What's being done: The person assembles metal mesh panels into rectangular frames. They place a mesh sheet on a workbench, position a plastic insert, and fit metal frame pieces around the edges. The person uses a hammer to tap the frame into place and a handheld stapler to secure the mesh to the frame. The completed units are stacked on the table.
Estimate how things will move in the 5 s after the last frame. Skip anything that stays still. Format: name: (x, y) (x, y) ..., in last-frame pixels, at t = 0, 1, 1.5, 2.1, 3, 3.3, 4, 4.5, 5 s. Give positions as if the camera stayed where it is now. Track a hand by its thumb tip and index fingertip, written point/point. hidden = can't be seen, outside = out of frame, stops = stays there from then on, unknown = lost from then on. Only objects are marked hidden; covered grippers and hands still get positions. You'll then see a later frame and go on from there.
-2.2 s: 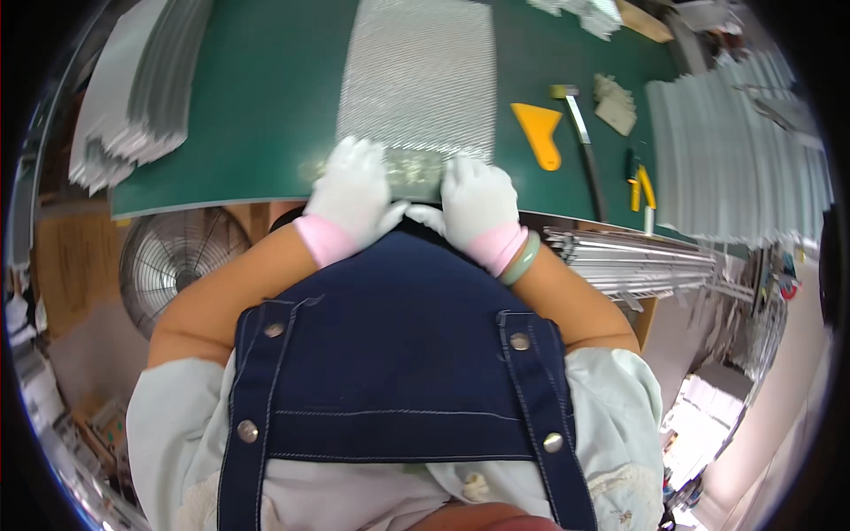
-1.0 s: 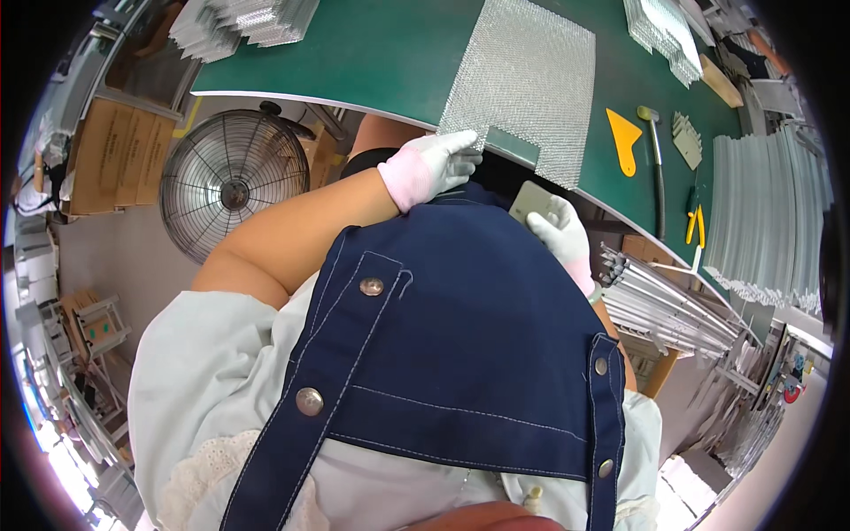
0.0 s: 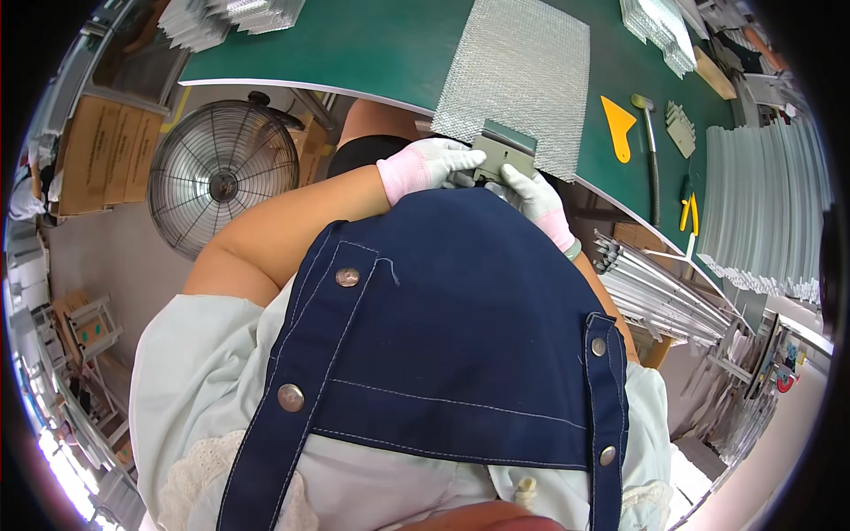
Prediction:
notched silver mesh sheet: (515, 77) (529, 76) (525, 86) (535, 89) (524, 70) stops
grey-green plastic insert: (502, 161) (505, 157) (522, 164) (524, 154) hidden hidden (544, 115) stops
bendable metal frame strip: hidden hidden hidden hidden hidden (672, 186) (649, 160) (609, 120) (590, 136)
left hand: (480, 152)/(484, 165) (518, 121)/(541, 88) (525, 137)/(543, 101) (528, 134)/(553, 98) (571, 196)/(614, 180) (663, 151)/(670, 184) (496, 63)/(470, 42) (439, 93)/(417, 80) (440, 123)/(436, 135)
right hand: (511, 164)/(500, 158) (499, 161)/(485, 177) (528, 159)/(507, 170) (518, 171)/(497, 178) (611, 250)/(617, 237) (590, 280)/(594, 244) (612, 173)/(642, 139) (579, 153)/(597, 140) (559, 182)/(575, 179)

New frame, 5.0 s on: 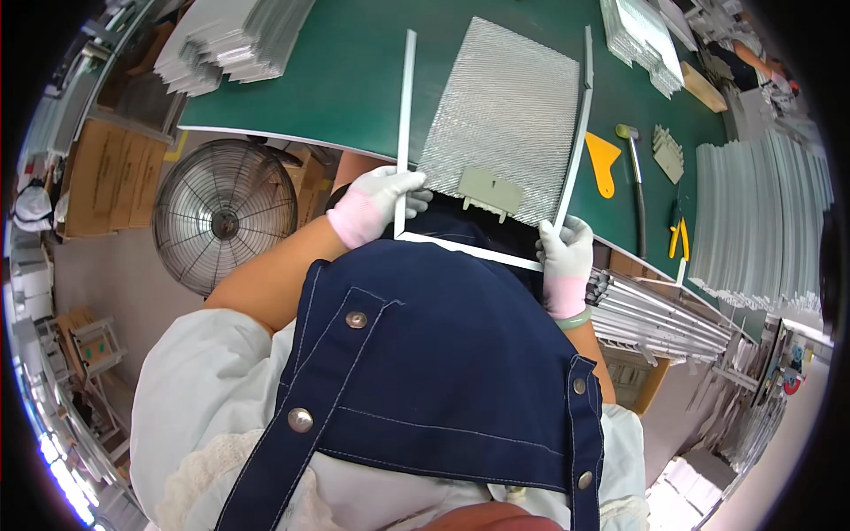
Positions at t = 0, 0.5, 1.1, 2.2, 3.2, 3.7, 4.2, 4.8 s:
notched silver mesh sheet: (505, 117) (505, 117) (505, 117) (505, 117) (496, 135) (495, 145) stops
grey-green plastic insert: (491, 190) (491, 190) (491, 190) (491, 190) (479, 231) (473, 231) (469, 224) (458, 219)
left hand: (422, 173)/(419, 183) (419, 175)/(413, 185) (416, 189)/(411, 197) (415, 178)/(426, 172) (429, 173)/(433, 174) (413, 196)/(414, 203) (407, 198)/(404, 208) (403, 183)/(413, 172)
right hand: (541, 223)/(559, 217) (543, 216)/(539, 219) (539, 237)/(534, 246) (538, 224)/(529, 224) (551, 210)/(545, 206) (550, 221)/(541, 211) (545, 217)/(541, 208) (535, 217)/(527, 209)

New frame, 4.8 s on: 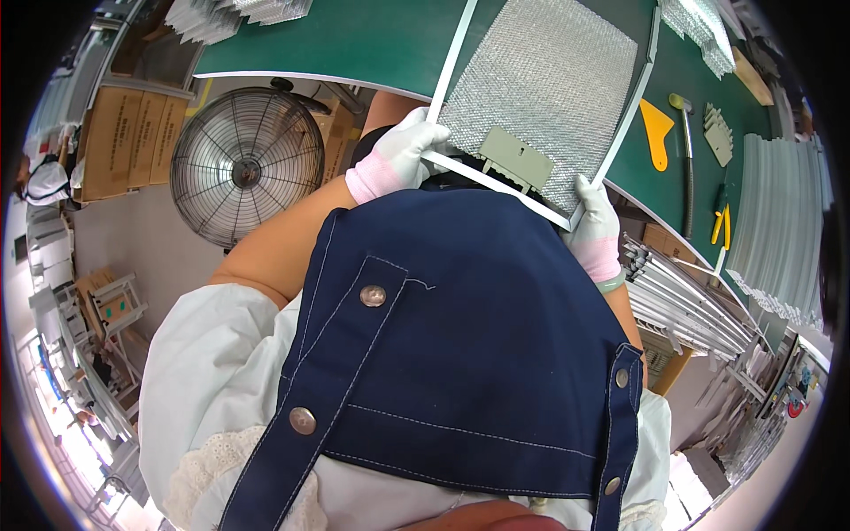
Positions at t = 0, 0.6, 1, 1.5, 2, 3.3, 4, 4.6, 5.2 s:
notched silver mesh sheet: (542, 96) (539, 93) (545, 104) (546, 104) (551, 106) (549, 95) (546, 97) (554, 95) (587, 50)
grey-green plastic insert: (515, 159) (514, 160) (526, 162) (527, 156) (539, 164) (541, 160) (532, 176) (524, 198) (527, 205)
bendable metal frame strip: (616, 143) (615, 143) (621, 148) (627, 147) (631, 143) (633, 133) (632, 136) (645, 143) (702, 124)
left hand: (442, 126)/(452, 116) (458, 114)/(465, 111) (470, 113)/(479, 113) (477, 110)/(481, 111) (489, 120)/(499, 128) (477, 170)/(482, 137) (471, 123)/(481, 129) (481, 84)/(490, 88) (489, 4)/(484, 13)
right hand: (583, 176)/(575, 167) (578, 172)/(571, 161) (592, 174)/(578, 165) (595, 181)/(585, 165) (599, 177)/(593, 168) (612, 171)/(601, 165) (610, 170)/(596, 165) (615, 169)/(599, 157) (653, 146)/(644, 126)

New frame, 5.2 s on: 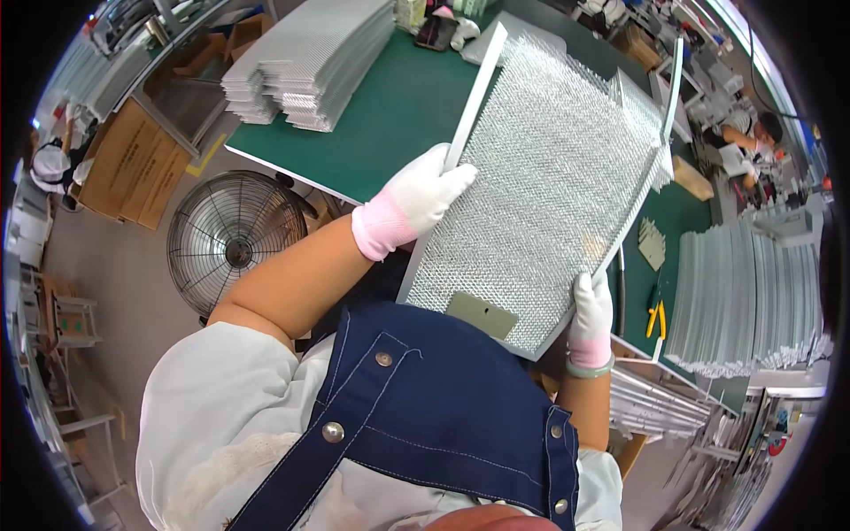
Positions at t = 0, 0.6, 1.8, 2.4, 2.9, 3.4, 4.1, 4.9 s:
notched silver mesh sheet: (538, 196) (546, 183) (523, 290) (504, 287) (508, 287) (505, 287) (508, 274) (501, 263)
grey-green plastic insert: (482, 316) (479, 326) (604, 368) (593, 352) (596, 363) (592, 360) (585, 365) (590, 356)
bendable metal frame strip: (618, 244) (627, 252) (612, 259) (591, 238) (578, 229) (559, 221) (582, 222) (565, 205)
left hand: (474, 167)/(468, 169) (461, 193)/(466, 178) (585, 263)/(574, 238) (572, 241)/(554, 213) (567, 242)/(552, 221) (534, 220)/(514, 202) (475, 191)/(461, 193) (469, 177)/(459, 161)
right hand: (581, 267)/(578, 252) (589, 279)/(586, 256) (603, 278)/(614, 277) (589, 250)/(605, 262) (573, 240)/(575, 241) (562, 232)/(572, 249) (584, 236)/(588, 248) (559, 211)/(566, 223)

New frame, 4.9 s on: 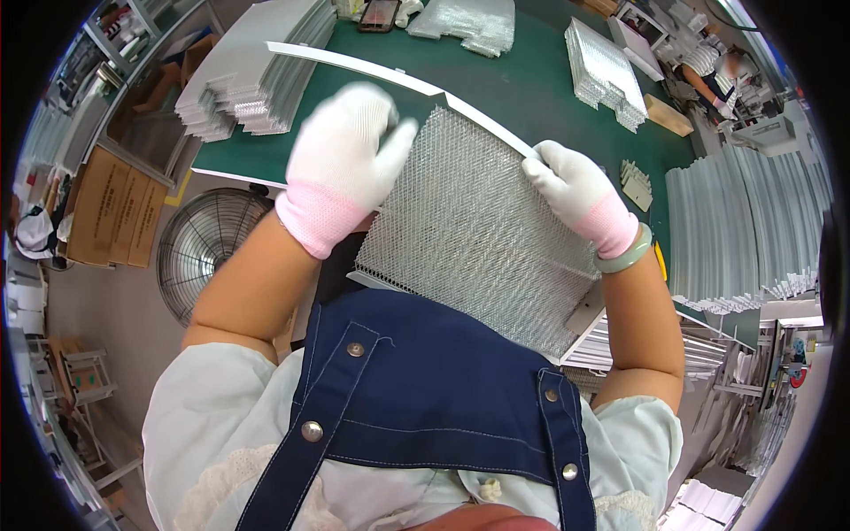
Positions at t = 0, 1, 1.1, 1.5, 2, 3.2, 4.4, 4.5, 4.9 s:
notched silver mesh sheet: (475, 226) (473, 242) (470, 244) (463, 247) (461, 247) (462, 245) (508, 226) (520, 213) (551, 154)
grey-green plastic insert: (587, 308) (586, 298) (583, 301) (574, 308) (575, 300) (571, 314) (580, 321) (586, 321) (573, 285)
bendable metal frame strip: (531, 154) (508, 159) (505, 160) (499, 161) (486, 160) (512, 170) (580, 183) (597, 173) (652, 129)
left hand: (421, 144)/(408, 129) (483, 157)/(465, 150) (480, 157)/(460, 151) (453, 158)/(436, 146) (444, 162)/(439, 148) (430, 149)/(427, 154) (384, 201)/(415, 218) (378, 188)/(425, 208) (496, 209)/(464, 171)
right hand: (526, 161)/(537, 173) (513, 169)/(516, 175) (510, 168)/(519, 176) (495, 171)/(516, 176) (487, 166)/(508, 182) (509, 176)/(530, 191) (584, 197)/(585, 203) (597, 189)/(597, 193) (645, 160)/(640, 161)

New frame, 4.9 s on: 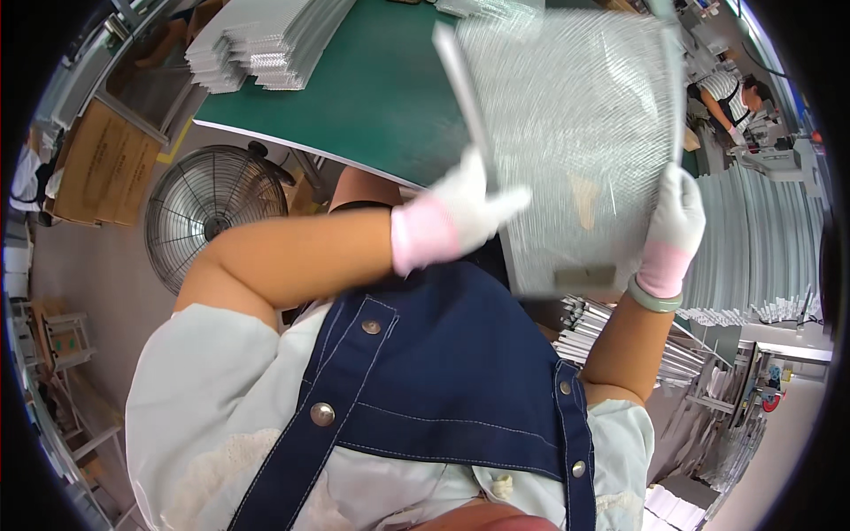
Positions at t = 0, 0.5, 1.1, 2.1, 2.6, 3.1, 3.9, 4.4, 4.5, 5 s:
notched silver mesh sheet: (578, 149) (485, 196) (469, 216) (447, 217) (472, 227) (471, 233) (456, 220) (455, 222) (455, 223) (450, 227)
grey-green plastic insert: (584, 277) (329, 199) (375, 188) (345, 207) (348, 208) (347, 210) (347, 213) (346, 208) (346, 208) (345, 220)
bendable metal frame strip: (677, 143) (481, 300) (453, 278) (438, 284) (467, 291) (457, 294) (438, 293) stops
left hand: (523, 194)/(490, 152) (503, 106)/(491, 89) (488, 140)/(477, 127) (503, 154)/(480, 143) (500, 156)/(481, 147) (517, 161)/(496, 152) (519, 162)/(502, 156) (521, 165)/(504, 159) (520, 165)/(504, 159) (516, 179)/(497, 165)
right hand: (664, 170)/(657, 170) (525, 368)/(489, 327) (525, 158)/(541, 164) (521, 156)/(533, 162) (512, 163)/(528, 166) (529, 173)/(546, 176) (551, 176)/(553, 174) (560, 188)/(566, 189) (562, 190)/(562, 187) (550, 209)/(561, 190)

